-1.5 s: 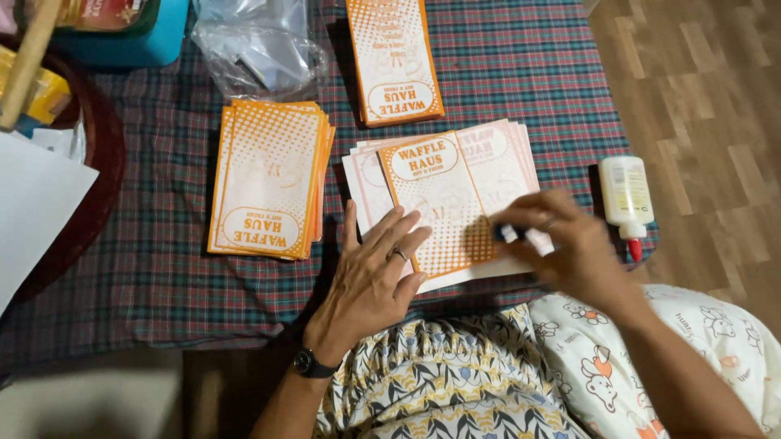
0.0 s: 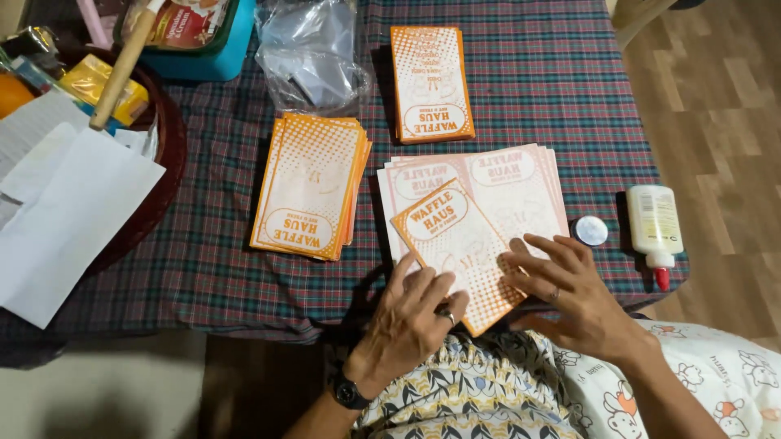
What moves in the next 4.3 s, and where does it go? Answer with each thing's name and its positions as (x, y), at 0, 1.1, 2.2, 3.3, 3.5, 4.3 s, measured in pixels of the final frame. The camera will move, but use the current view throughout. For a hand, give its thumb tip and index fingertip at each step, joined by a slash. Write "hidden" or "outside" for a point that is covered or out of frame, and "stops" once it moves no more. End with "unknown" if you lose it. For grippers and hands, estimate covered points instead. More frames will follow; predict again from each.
orange and white Waffle Haus paper bag: (459, 256) (447, 53) (462, 68) hidden hidden hidden
stack of folded orange and white Waffle Haus bags: (431, 83) hidden (456, 72) (493, 247) (470, 200) (494, 200)
left hand: (456, 300)/(458, 295) (413, 74)/(410, 78) (445, 75)/(417, 40) (492, 238)/(496, 166) (448, 185)/(433, 160) (438, 216)/(420, 178)
right hand: (513, 318)/(507, 278) (563, 248)/(566, 218) (473, 84)/(480, 86) (551, 224)/(525, 163) (561, 232)/(531, 154) (540, 209)/(529, 195)

